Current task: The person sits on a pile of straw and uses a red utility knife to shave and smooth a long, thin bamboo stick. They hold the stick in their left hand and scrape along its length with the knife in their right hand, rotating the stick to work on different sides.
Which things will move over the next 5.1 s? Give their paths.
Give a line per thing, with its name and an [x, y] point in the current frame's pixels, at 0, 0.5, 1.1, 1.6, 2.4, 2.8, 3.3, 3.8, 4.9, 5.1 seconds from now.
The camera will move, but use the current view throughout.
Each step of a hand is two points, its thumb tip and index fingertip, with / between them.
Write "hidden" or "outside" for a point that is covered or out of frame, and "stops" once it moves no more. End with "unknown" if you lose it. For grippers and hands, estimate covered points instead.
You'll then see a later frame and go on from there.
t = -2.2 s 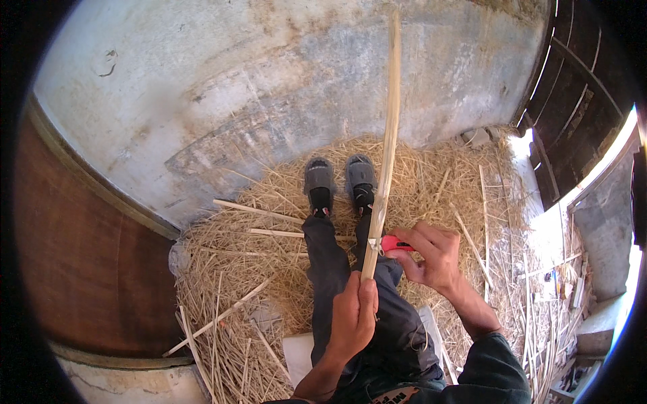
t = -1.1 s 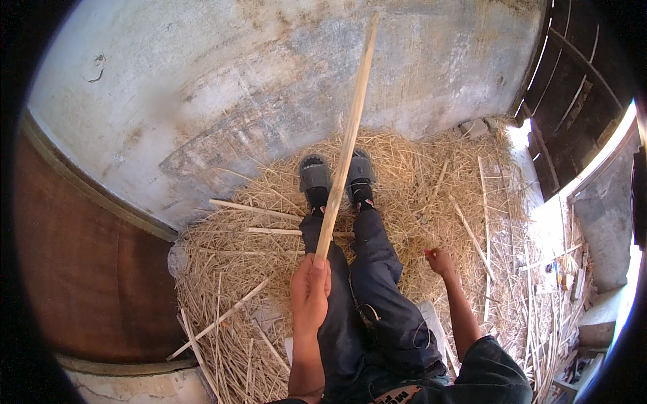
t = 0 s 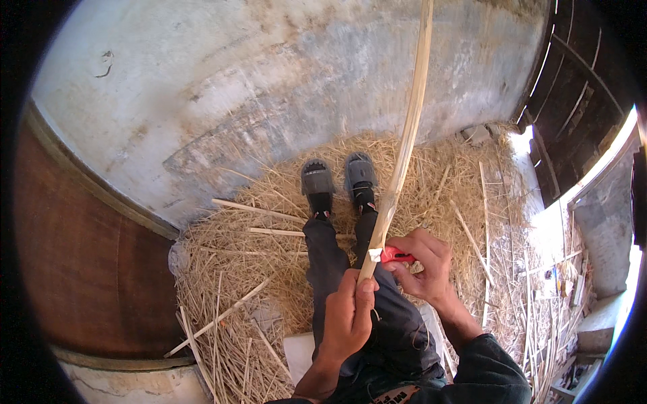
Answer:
long thin bamboo stick: [408, 139] [404, 141] [392, 137] [397, 138] [412, 158] [416, 190] [406, 207] [386, 210] [365, 139] [382, 151]
red utility knife: [394, 255] [399, 246] [396, 241] [401, 241] [399, 258] [408, 246] [399, 243] [393, 240] [378, 269] [390, 247]
left hand: [366, 278]/[373, 288] [371, 283]/[377, 295] [373, 280]/[373, 289] [372, 278]/[379, 290] [367, 279]/[361, 279] [354, 278]/[355, 287] [346, 275]/[347, 276] [326, 271]/[333, 275] [361, 279]/[368, 282] [365, 280]/[369, 288]
right hand: [383, 263]/[388, 243] [388, 253]/[399, 234] [385, 248]/[394, 231] [384, 252]/[395, 237] [401, 256]/[393, 239] [403, 252]/[389, 243] [386, 253]/[386, 251] [373, 245]/[371, 244] [374, 280]/[378, 259] [380, 262]/[386, 245]

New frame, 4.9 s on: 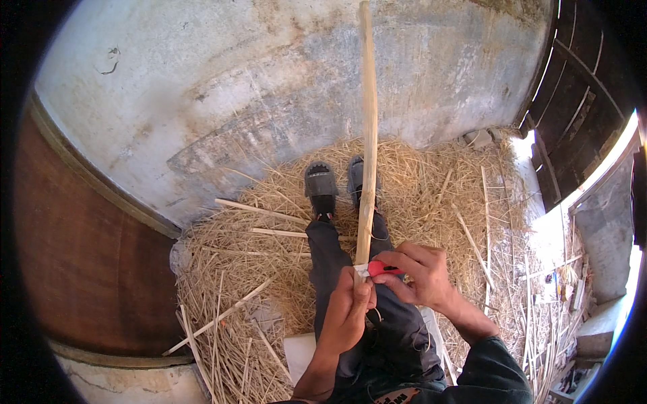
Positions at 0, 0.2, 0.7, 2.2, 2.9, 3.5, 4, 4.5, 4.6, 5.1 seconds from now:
long thin bamboo stick: [371, 141] [387, 153] [379, 156] [405, 140] [397, 150] [386, 148] [323, 192] [292, 239] [293, 239] [264, 249]
red utility knife: [381, 269] [394, 247] [396, 240] [396, 255] [397, 260] [410, 243] [404, 240] [430, 213] [438, 228] hidden
left hand: [365, 278]/[371, 281] [368, 279]/[372, 288] [375, 283]/[379, 290] [383, 284]/[374, 284] [370, 288]/[378, 291] [379, 285]/[376, 278] [286, 234]/[260, 204] [268, 234]/[271, 224] [260, 237]/[259, 227] [246, 247]/[246, 246]
right hand: [377, 279]/[381, 259] [383, 262]/[389, 245] [384, 249]/[389, 234] [388, 264]/[395, 249] [388, 269]/[382, 254] [380, 248]/[380, 224] [395, 244]/[382, 227] [422, 215]/[423, 211] [433, 231]/[437, 233] [431, 285]/[433, 283]

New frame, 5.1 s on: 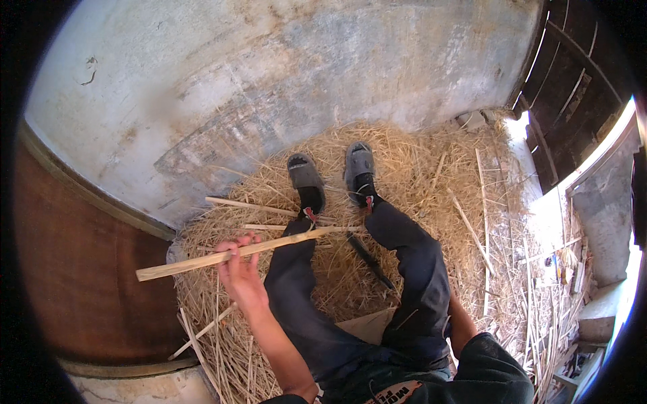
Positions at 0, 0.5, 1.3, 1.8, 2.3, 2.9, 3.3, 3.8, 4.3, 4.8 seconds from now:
long thin bamboo stick: [253, 249] [305, 241] [305, 228] [309, 236] [319, 243] [312, 247] [316, 246] [317, 241] [321, 248] [321, 253]
long black-bladed knife: [369, 260] [369, 260] [368, 259] [377, 243] [338, 224] [341, 223] [339, 249] [348, 259] [356, 237] [359, 210]
left hand: [234, 249]/[234, 247] [304, 235]/[306, 235] [262, 216]/[278, 209] [276, 222]/[281, 236] [291, 237]/[298, 248] [275, 240]/[288, 247] [288, 237]/[293, 249] [285, 225]/[294, 237] [297, 247]/[297, 258] [301, 259]/[297, 266]
right hand: [430, 271]/[431, 269] [461, 247]/[460, 243] [378, 284]/[386, 272] [386, 257]/[383, 263] [353, 249]/[351, 255] [349, 248]/[351, 251] [348, 269]/[354, 274] [348, 277]/[353, 271] [368, 261]/[368, 273] [374, 233]/[369, 249]

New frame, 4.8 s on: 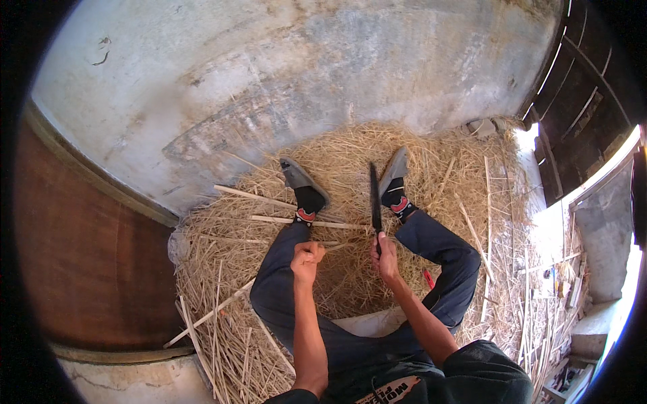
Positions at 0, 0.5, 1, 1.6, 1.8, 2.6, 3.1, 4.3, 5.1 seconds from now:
long thin bamboo stick: [331, 248] [315, 248] [305, 197] [321, 219] [328, 221] [340, 218] [338, 222] [342, 232] [336, 241]
long black-bladed knife: [376, 209] [368, 262] [390, 250] [390, 254] [390, 255] [382, 207] [381, 184] [388, 195] [376, 206]
left hand: [310, 253]/[305, 260] [270, 241]/[280, 252] [188, 218]/[210, 225] [269, 205]/[281, 213] [283, 202]/[294, 212] [316, 200]/[320, 214] [314, 206]/[317, 221] [323, 220]/[323, 236] [310, 232]/[314, 245]
right hand: [384, 232]/[377, 248] [370, 279]/[367, 288] [395, 274]/[391, 281] [397, 274]/[390, 285] [397, 274]/[391, 284] [377, 229]/[369, 235] [383, 213]/[370, 223] [392, 224]/[382, 236] [361, 264]/[362, 278]

